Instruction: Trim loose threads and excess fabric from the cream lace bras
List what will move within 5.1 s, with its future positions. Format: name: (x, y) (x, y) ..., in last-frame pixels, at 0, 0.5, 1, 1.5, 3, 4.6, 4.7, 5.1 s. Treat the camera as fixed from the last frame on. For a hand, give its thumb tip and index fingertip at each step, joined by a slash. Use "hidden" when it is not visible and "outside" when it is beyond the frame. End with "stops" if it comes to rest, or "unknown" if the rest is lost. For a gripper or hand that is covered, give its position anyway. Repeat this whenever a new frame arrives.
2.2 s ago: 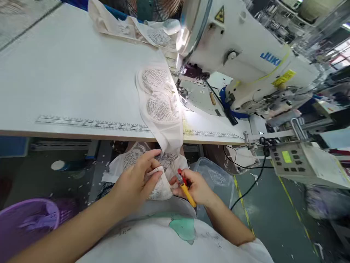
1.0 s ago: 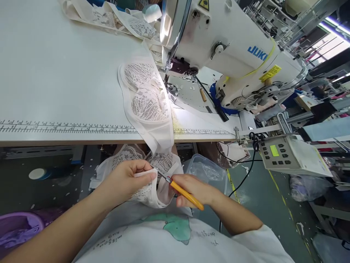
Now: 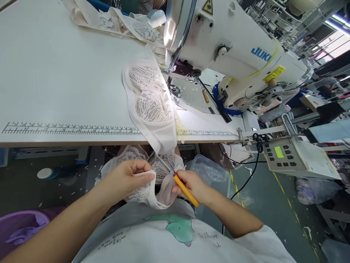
red and yellow handled scissors: (176, 178) (159, 190) (146, 203) (155, 196) (147, 188) (199, 188) (196, 190) (179, 179)
cream lace bra: (149, 192) (119, 197) (112, 205) (108, 210) (107, 205) (133, 211) (121, 225) (128, 194)
left hand: (158, 174)/(147, 181) (121, 177)/(115, 175) (110, 183)/(109, 183) (103, 189)/(102, 188) unknown
right hand: (166, 194)/(181, 187) (156, 198)/(159, 190) (151, 195)/(152, 199) (153, 205)/(160, 198) (151, 192)/(148, 187) (182, 193)/(186, 190) (180, 197)/(184, 193) (170, 182)/(175, 179)

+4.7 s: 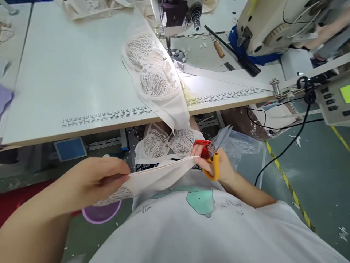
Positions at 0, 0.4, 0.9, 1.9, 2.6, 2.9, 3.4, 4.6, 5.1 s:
red and yellow handled scissors: (211, 154) (195, 148) (201, 142) (196, 146) (198, 143) (211, 136) (279, 126) (220, 151) (169, 131)
cream lace bra: (145, 181) (150, 162) (168, 158) (170, 152) (170, 152) (164, 150) (149, 149) (173, 118) (173, 118)
cream lace bra: (151, 72) (151, 72) (151, 72) (151, 72) (151, 72) (151, 72) (151, 72) (129, 162) (118, 166)
cream lace bra: hidden hidden hidden outside outside outside outside outside (106, 15)
left hand: (128, 175)/(126, 180) (153, 148)/(152, 152) (191, 147)/(186, 153) (178, 137)/(178, 142) (175, 136)/(176, 138) (167, 156)/(166, 132) (138, 168)/(144, 149) unknown
right hand: (193, 161)/(199, 158) (186, 151)/(191, 148) (188, 148)/(193, 143) (189, 164)/(200, 150) (189, 151)/(197, 145) (194, 153)/(197, 146) (248, 133)/(245, 132) (186, 177)/(200, 161) (158, 145)/(164, 136)

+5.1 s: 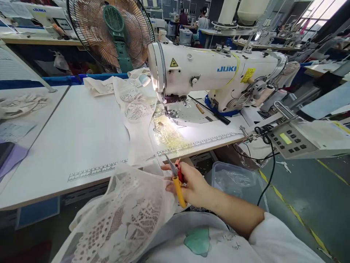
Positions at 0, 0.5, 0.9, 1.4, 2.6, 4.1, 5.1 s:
red and yellow handled scissors: (177, 178) (144, 253) (173, 190) (156, 195) (157, 191) (189, 194) (217, 176)
cream lace bra: (126, 219) (140, 195) (140, 241) (165, 221) (164, 223) (175, 216) (179, 196)
cream lace bra: (136, 106) (143, 132) stops
right hand: (168, 191)/(173, 182) (158, 234)/(160, 234) (182, 198)/(184, 193) (172, 196)/(174, 192) (173, 193)/(176, 186) (179, 209)/(184, 194) (210, 181)/(210, 175)

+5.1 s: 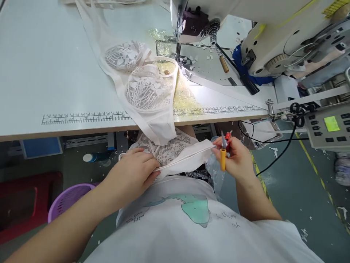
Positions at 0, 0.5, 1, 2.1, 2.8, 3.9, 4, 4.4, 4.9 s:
red and yellow handled scissors: (224, 150) (178, 166) (191, 170) (211, 158) (215, 160) (191, 164) (190, 164) (194, 169) (187, 188)
cream lace bra: (175, 161) (162, 173) (155, 171) (187, 173) (182, 169) (169, 170) (167, 171) (169, 171) (155, 182)
right hand: (214, 153)/(215, 147) (177, 178)/(179, 170) (182, 180)/(187, 172) (194, 166)/(202, 157) (218, 186)/(224, 163) (176, 171)/(188, 165) (176, 172)/(188, 166) (183, 180)/(192, 172) (183, 190)/(184, 189)

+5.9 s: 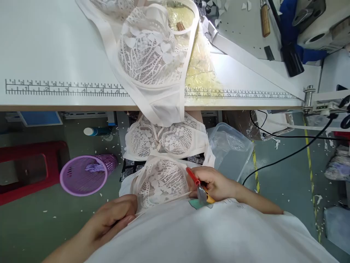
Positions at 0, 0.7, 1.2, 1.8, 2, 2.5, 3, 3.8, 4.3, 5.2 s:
red and yellow handled scissors: (200, 188) (193, 166) (202, 165) (201, 167) (202, 167) (194, 167) (207, 174) (211, 166) (244, 157) (206, 156)
cream lace bra: (162, 183) (165, 163) (185, 163) (183, 164) (181, 164) (182, 160) (169, 170) (184, 175) (208, 180) (175, 183)
left hand: (131, 209)/(120, 232) (147, 187)/(160, 184) (180, 169)/(176, 170) (179, 168)/(176, 169) (182, 168)/(179, 164) (177, 167)/(179, 168) (138, 167)/(151, 158) (172, 157)/(178, 135) (202, 157)/(208, 134) (183, 148)/(176, 160)
right hand: (189, 197)/(200, 193) (180, 183)/(187, 168) (188, 174)/(195, 167) (191, 169)/(199, 170) (192, 170)/(199, 170) (191, 172)/(194, 168) (194, 178)/(200, 175) (195, 176)/(205, 166) (210, 166)/(224, 157) (219, 199)/(207, 160)

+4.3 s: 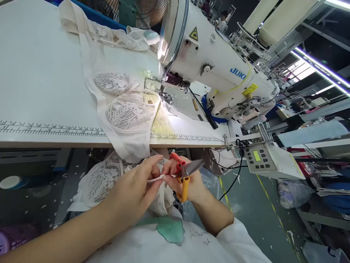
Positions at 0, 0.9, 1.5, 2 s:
red and yellow handled scissors: (183, 174) (163, 180) (161, 181) (161, 182)
cream lace bra: (161, 196) (135, 203) (131, 202) (128, 203)
left hand: (158, 178)/(162, 161) (145, 171)/(139, 184) (143, 171)/(136, 180) (143, 172)/(136, 180)
right hand: (162, 182)/(173, 177) (167, 206)/(167, 187) (159, 207)/(167, 191) (152, 199)/(168, 192)

